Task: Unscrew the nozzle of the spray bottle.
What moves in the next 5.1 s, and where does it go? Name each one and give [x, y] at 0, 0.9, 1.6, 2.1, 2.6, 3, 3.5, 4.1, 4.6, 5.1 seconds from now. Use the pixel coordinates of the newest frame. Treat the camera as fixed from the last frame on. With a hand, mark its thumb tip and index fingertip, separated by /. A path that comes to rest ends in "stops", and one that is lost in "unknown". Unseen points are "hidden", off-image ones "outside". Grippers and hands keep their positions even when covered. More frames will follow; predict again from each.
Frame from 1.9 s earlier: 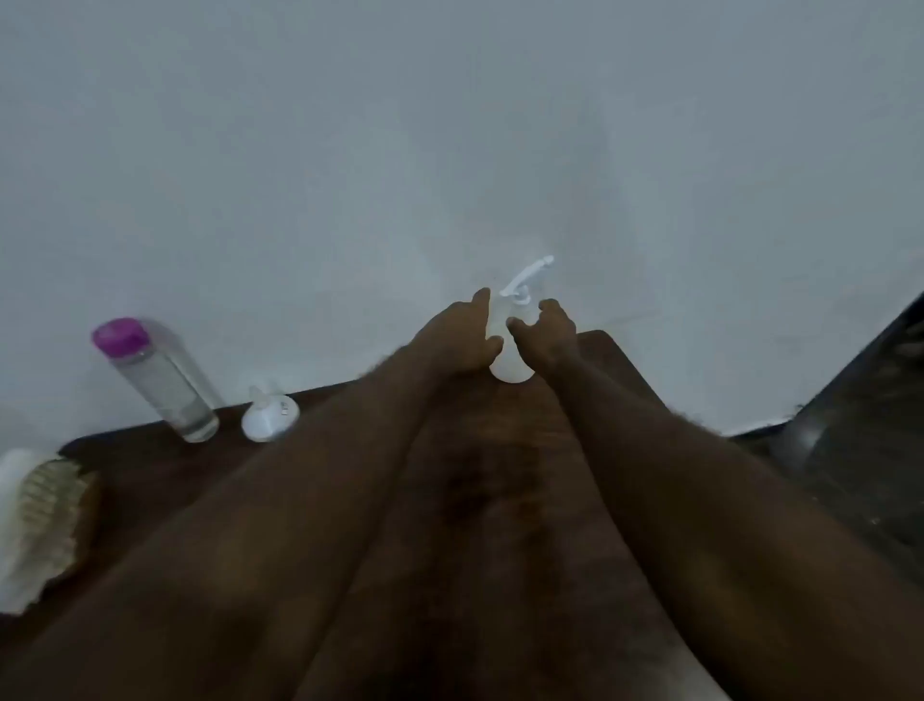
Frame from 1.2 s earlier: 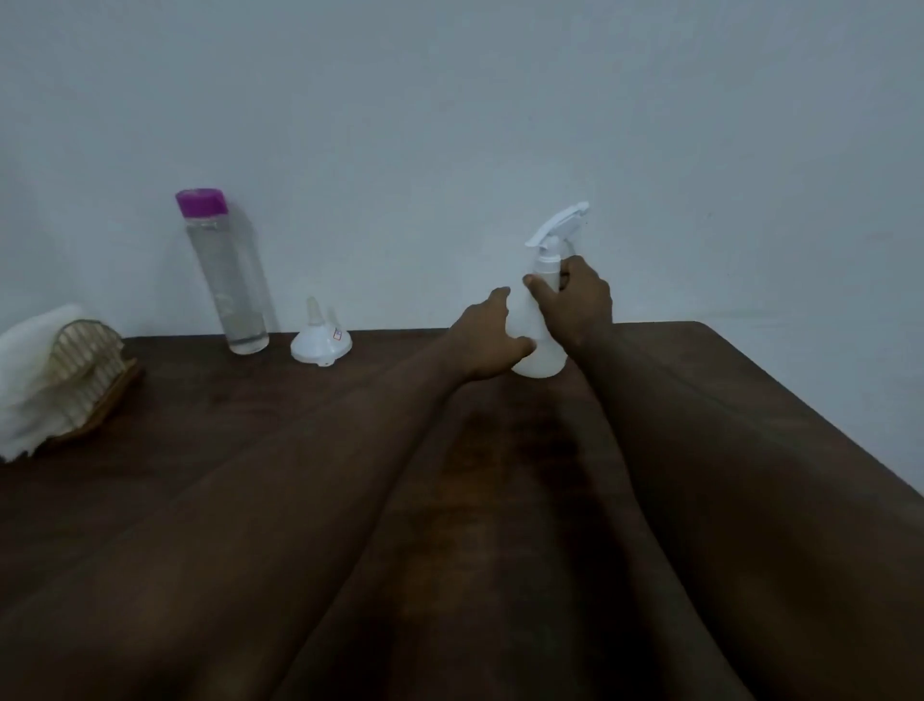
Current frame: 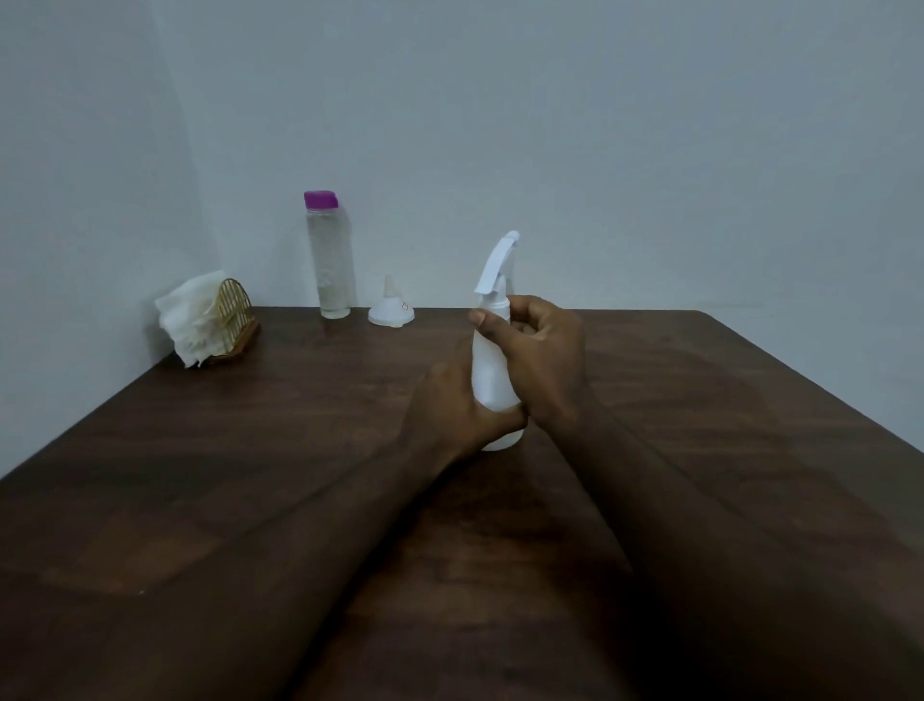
translucent white spray bottle: [495, 384] [492, 389] [490, 392] [489, 404] [484, 411] [484, 413] [481, 412] stops
white trigger nozzle with tube: [498, 269] [492, 270] [494, 272] [486, 276] [483, 278] [480, 279] [477, 277] stops
left hand: [522, 408]/[484, 360] [524, 418]/[478, 343] [508, 407]/[472, 354] [514, 373]/[431, 306] [497, 339]/[452, 300] [494, 348]/[436, 299] [505, 356]/[436, 295] stops
right hand: [476, 312]/[485, 309] [471, 308]/[479, 329] [483, 312]/[484, 313] [471, 321]/[484, 292] [468, 316]/[485, 305] [459, 321]/[490, 305] [461, 323]/[511, 288] [481, 310]/[521, 258] [463, 314]/[512, 256] [477, 318]/[508, 262]

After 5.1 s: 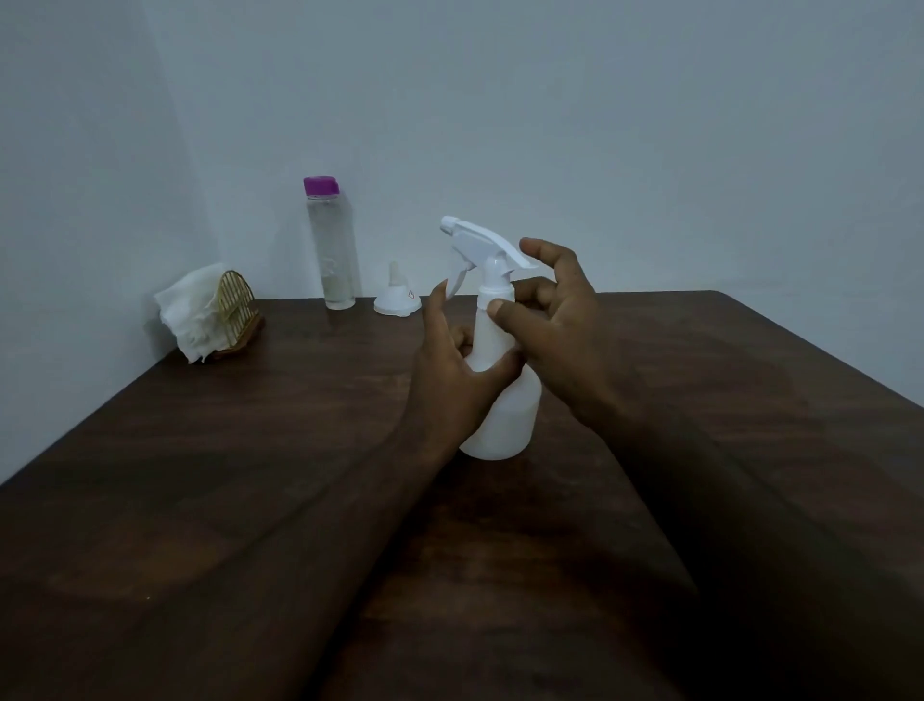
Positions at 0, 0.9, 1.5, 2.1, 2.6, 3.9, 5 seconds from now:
translucent white spray bottle: [498, 396] [479, 372] [423, 338] [420, 323] [425, 325] [445, 357] [462, 363]
white trigger nozzle with tube: [487, 254] [563, 221] [632, 297] [639, 301] [643, 300] [690, 288] [800, 267]
left hand: [525, 344]/[446, 278] [513, 344]/[471, 292] [434, 321]/[405, 286] [434, 324]/[410, 284] [439, 328]/[417, 287] [462, 322]/[435, 282] [478, 323]/[445, 284]
right hand: [492, 303]/[523, 242] [547, 255]/[555, 249] [621, 294]/[605, 297] [628, 294]/[612, 292] [636, 291]/[612, 285] [697, 275]/[667, 279] [778, 272]/[773, 259]

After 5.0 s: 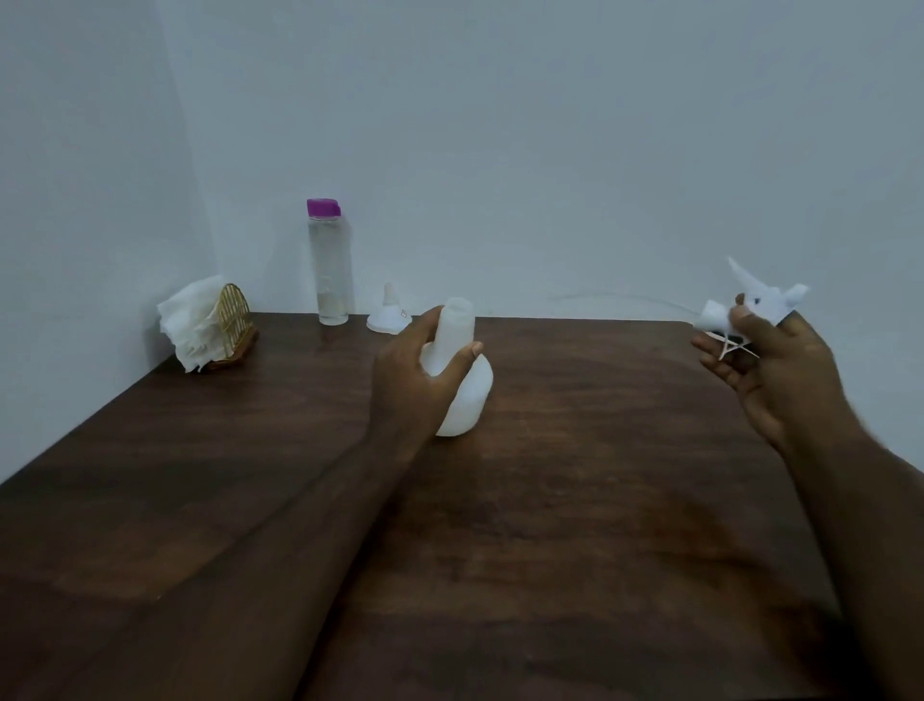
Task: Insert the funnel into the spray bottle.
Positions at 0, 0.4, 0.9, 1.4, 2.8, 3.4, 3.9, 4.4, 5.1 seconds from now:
translucent white spray bottle: [461, 379] [505, 411] [516, 403] stops
white trigger nozzle with tube: [755, 305] [619, 394] [619, 420] [630, 419] stops
white plastic funnel: [388, 317] [388, 317] [388, 317] [388, 317] [380, 310] [354, 350] [373, 308] [407, 278] [513, 267]
left hand: [477, 342]/[447, 306] [523, 367]/[489, 329] [544, 392]/[498, 348] [445, 342]/[418, 325] [356, 343]/[329, 316] [299, 330]/[308, 324] [351, 373]/[386, 394] [417, 328]/[436, 350] [457, 268]/[462, 302]
right hand: [737, 308]/[733, 297] [619, 399]/[613, 385] [654, 437]/[623, 407] [588, 392]/[559, 410] [363, 321]/[403, 309] [351, 362]/[365, 376] [343, 316]/[381, 349] [395, 258]/[402, 333] [549, 238]/[542, 239]

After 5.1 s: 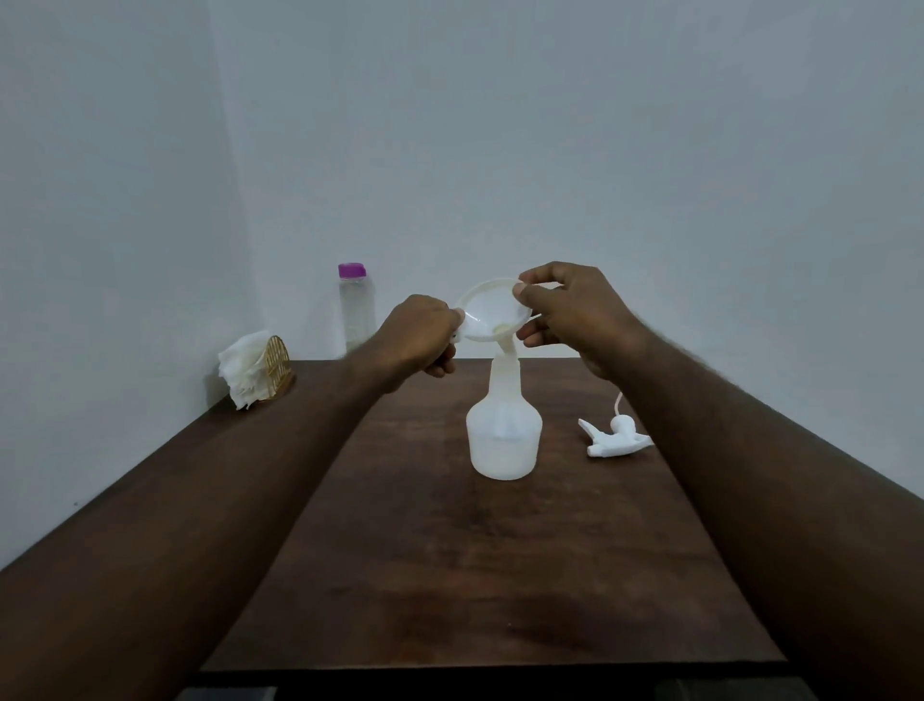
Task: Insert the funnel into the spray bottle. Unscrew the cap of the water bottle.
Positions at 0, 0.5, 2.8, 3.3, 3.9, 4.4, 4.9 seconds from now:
clear water bottle with lettering: [357, 314] [357, 314] [357, 314] [357, 314] [356, 318] [380, 359] [394, 405]
purple bottle cap: [352, 270] [352, 270] [352, 270] [352, 270] [353, 271] [378, 290] [395, 318]
left hand: [451, 313]/[455, 339] [433, 308]/[457, 355] unknown
right hand: [519, 287]/[517, 288] [516, 284]/[541, 296] [330, 385]/[354, 379] [337, 352]/[381, 338] [335, 352]/[366, 342] [356, 394]/[381, 389] [369, 465]/[401, 429]

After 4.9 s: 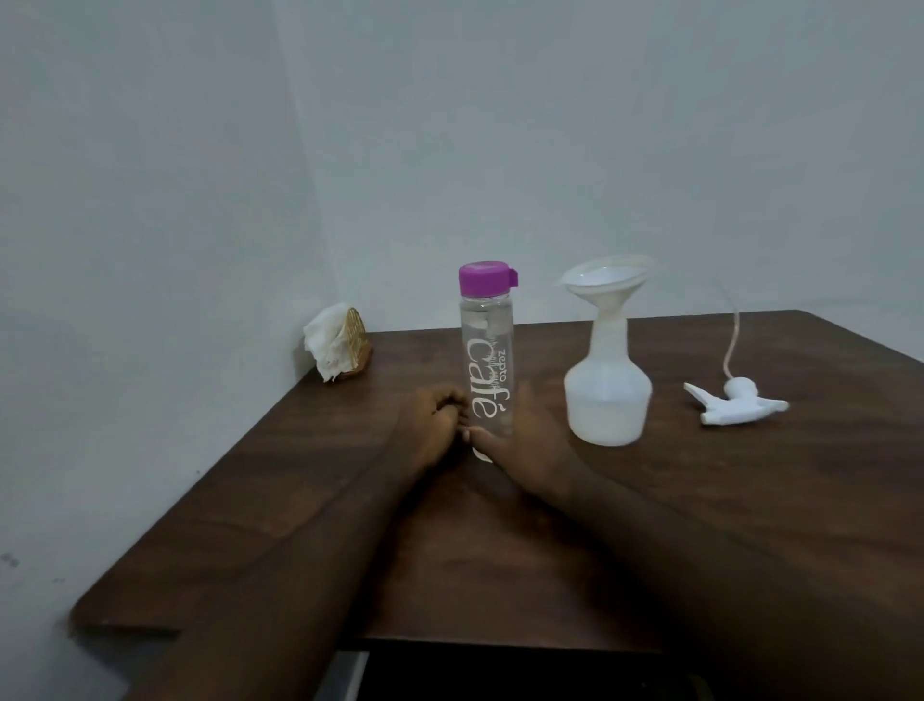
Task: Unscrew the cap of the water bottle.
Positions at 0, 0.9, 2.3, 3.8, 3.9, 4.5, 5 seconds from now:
clear water bottle with lettering: [488, 373] [515, 392] stops
purple bottle cap: [487, 279] [508, 273] [505, 284] [501, 277] [511, 282] [507, 278] [514, 271]
left hand: [448, 415]/[475, 413] [544, 288]/[536, 271] [461, 223]/[476, 250] [531, 267]/[488, 241] [519, 262]/[493, 238] [516, 276]/[506, 246] [545, 275]/[518, 254]
right hand: [465, 434]/[493, 397] [470, 349]/[464, 328] [468, 345]/[481, 324] [470, 331]/[476, 312] [468, 335]/[478, 316] [468, 336]/[475, 314] [480, 338]/[487, 323]

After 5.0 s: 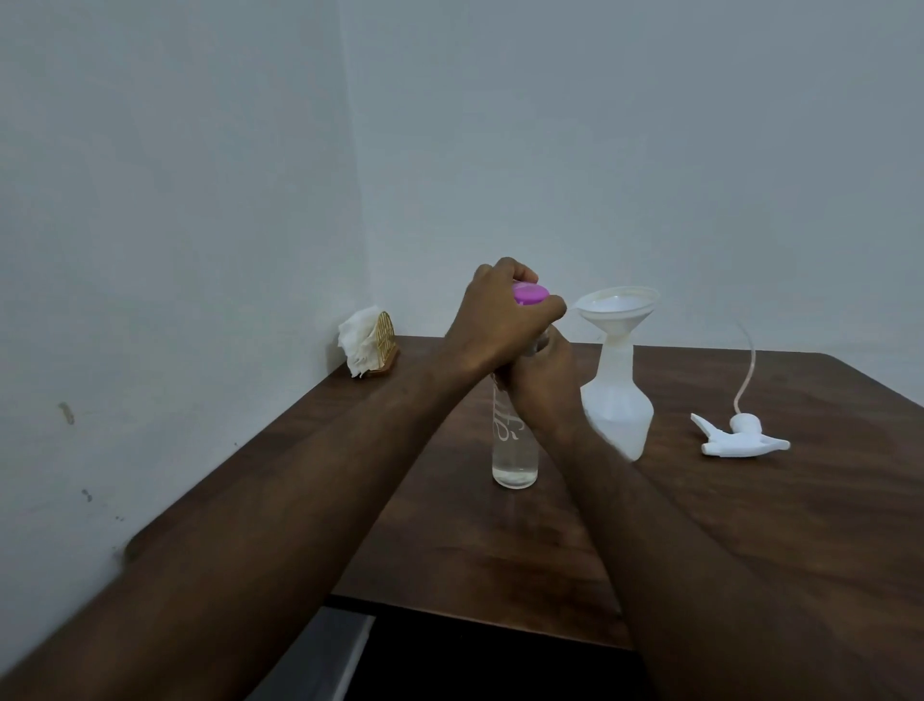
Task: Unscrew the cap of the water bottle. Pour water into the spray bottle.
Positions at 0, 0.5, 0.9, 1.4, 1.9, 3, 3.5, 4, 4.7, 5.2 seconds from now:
clear water bottle with lettering: [514, 406] [516, 398] [515, 392] [515, 392] [525, 394] [739, 369] [755, 355] [759, 338] [771, 334] [776, 330]
purple bottle cap: [528, 295] [459, 288] [451, 410] [459, 432] [459, 432] hidden hidden hidden hidden hidden
left hand: [557, 301]/[535, 279] [449, 263]/[465, 284] [443, 383]/[449, 403] [446, 384]/[441, 427] [453, 361]/[454, 395] [579, 297]/[577, 311] [584, 293]/[585, 304] stops
right hand: [493, 352]/[503, 339] [485, 353]/[498, 346] [486, 349]/[514, 332] [482, 347]/[513, 335] [495, 364]/[523, 347] [686, 349]/[714, 294] [697, 340]/[714, 276] [688, 336]/[688, 266] [702, 338]/[690, 267] [703, 336]/[689, 262]

